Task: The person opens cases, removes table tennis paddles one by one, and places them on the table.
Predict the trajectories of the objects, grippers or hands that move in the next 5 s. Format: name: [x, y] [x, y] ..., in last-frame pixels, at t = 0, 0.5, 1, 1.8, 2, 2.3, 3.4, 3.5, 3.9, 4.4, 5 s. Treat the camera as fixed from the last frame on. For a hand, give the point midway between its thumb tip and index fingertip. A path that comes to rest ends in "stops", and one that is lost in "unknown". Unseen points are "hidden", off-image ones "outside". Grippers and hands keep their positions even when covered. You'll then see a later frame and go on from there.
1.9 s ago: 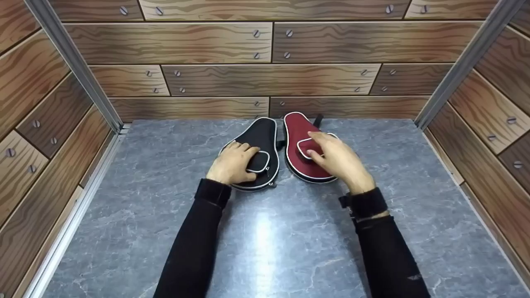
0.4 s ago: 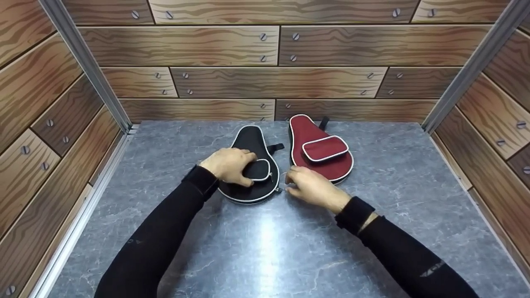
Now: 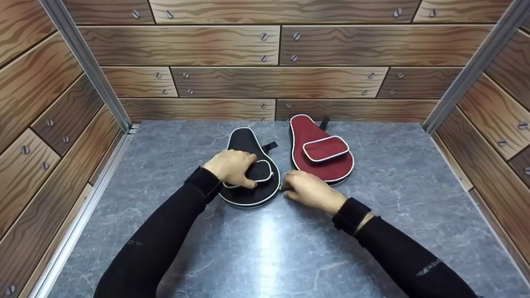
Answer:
left hand: [261, 178] [261, 177] [260, 174] [263, 168] [263, 167] [263, 167] [263, 173] [263, 175] [260, 176] [252, 171] [245, 182]
right hand: [292, 195] [293, 194] [295, 191] [296, 189] [294, 191] [292, 194] [294, 184] [296, 183] [298, 177] stops

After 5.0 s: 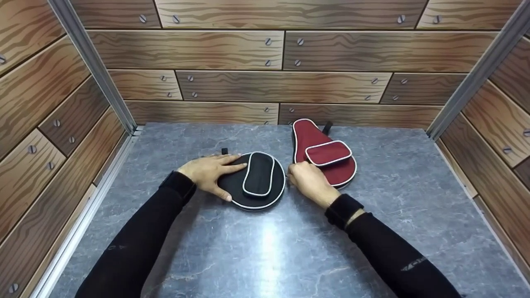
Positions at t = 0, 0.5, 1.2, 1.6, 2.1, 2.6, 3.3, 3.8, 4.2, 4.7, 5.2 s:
black paddle case with white trim: [244, 179] [244, 178] [245, 174] [245, 169] [245, 168] [246, 167] [249, 169] [250, 176] [252, 183] [254, 189] [251, 192]
left hand: [247, 185] [249, 183] [251, 178] [253, 173] [254, 172] [254, 172] [255, 178] [255, 188] [257, 198] [260, 206] [263, 196]
right hand: [298, 180] [299, 183] [298, 186] [296, 187] [292, 190] [283, 196] [293, 187] [297, 185] [298, 185] [298, 185] [294, 185]

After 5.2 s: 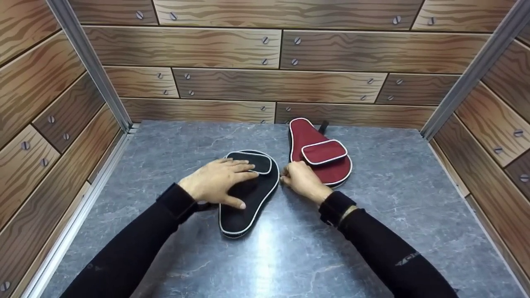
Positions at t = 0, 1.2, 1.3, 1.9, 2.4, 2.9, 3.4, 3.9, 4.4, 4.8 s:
black paddle case with white trim: [248, 190] [244, 189] [243, 187] [243, 180] [243, 173] [241, 167] stops
left hand: [259, 194] [256, 189] [256, 186] [257, 177] [258, 170] [256, 165] [255, 161] [255, 161] [254, 161] [250, 164]
right hand: [290, 183] [285, 182] [284, 182] [280, 185] [277, 187] [278, 189] [279, 194] [275, 201] [279, 197] [287, 192]

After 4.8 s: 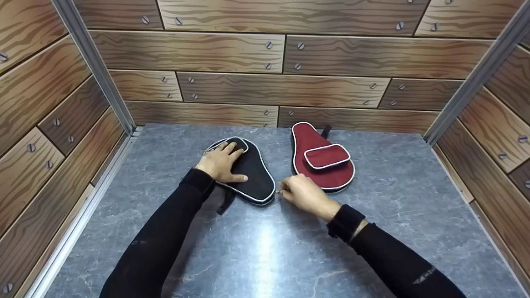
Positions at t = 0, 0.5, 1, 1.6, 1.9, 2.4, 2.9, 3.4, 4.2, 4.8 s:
black paddle case with white trim: [241, 169] [240, 171] [239, 171] [238, 171] [238, 171] [238, 171] [242, 172] [247, 178] [248, 184] [249, 182]
left hand: [253, 168] [248, 172] [247, 172] [249, 173] [250, 172] [249, 172] [250, 173] [254, 179] [258, 190] [274, 196]
right hand: [289, 196] [296, 193] [290, 202] [278, 210] [271, 210] [272, 208] [284, 188] [300, 189] [308, 194] [313, 195]

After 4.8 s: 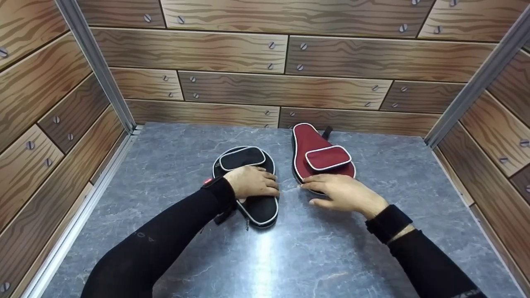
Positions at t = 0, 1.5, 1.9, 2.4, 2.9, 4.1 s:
black paddle case with white trim: [249, 183] [262, 178] [262, 182] [254, 185] [244, 187] [238, 193]
left hand: [275, 196] [280, 187] [268, 188] [251, 179] [239, 187] [236, 199]
right hand: [313, 197] [312, 197] [307, 199] [299, 201] stops

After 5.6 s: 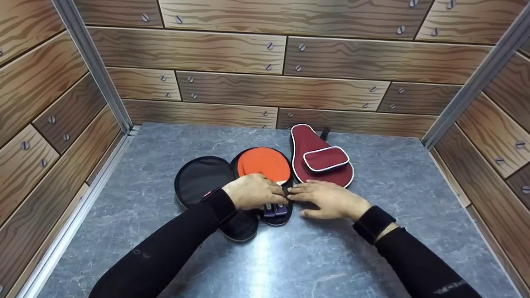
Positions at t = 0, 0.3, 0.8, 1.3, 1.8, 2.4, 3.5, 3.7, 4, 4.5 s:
red table tennis paddle with purple handle: [266, 169] [265, 169] [263, 168] [263, 162] [260, 156] [253, 141] [203, 128] [194, 128] [182, 128] [172, 133]
left hand: [284, 207] [279, 206] [276, 202] [269, 190] [264, 176] [260, 156] [205, 142] [196, 140] [184, 137] [173, 142]

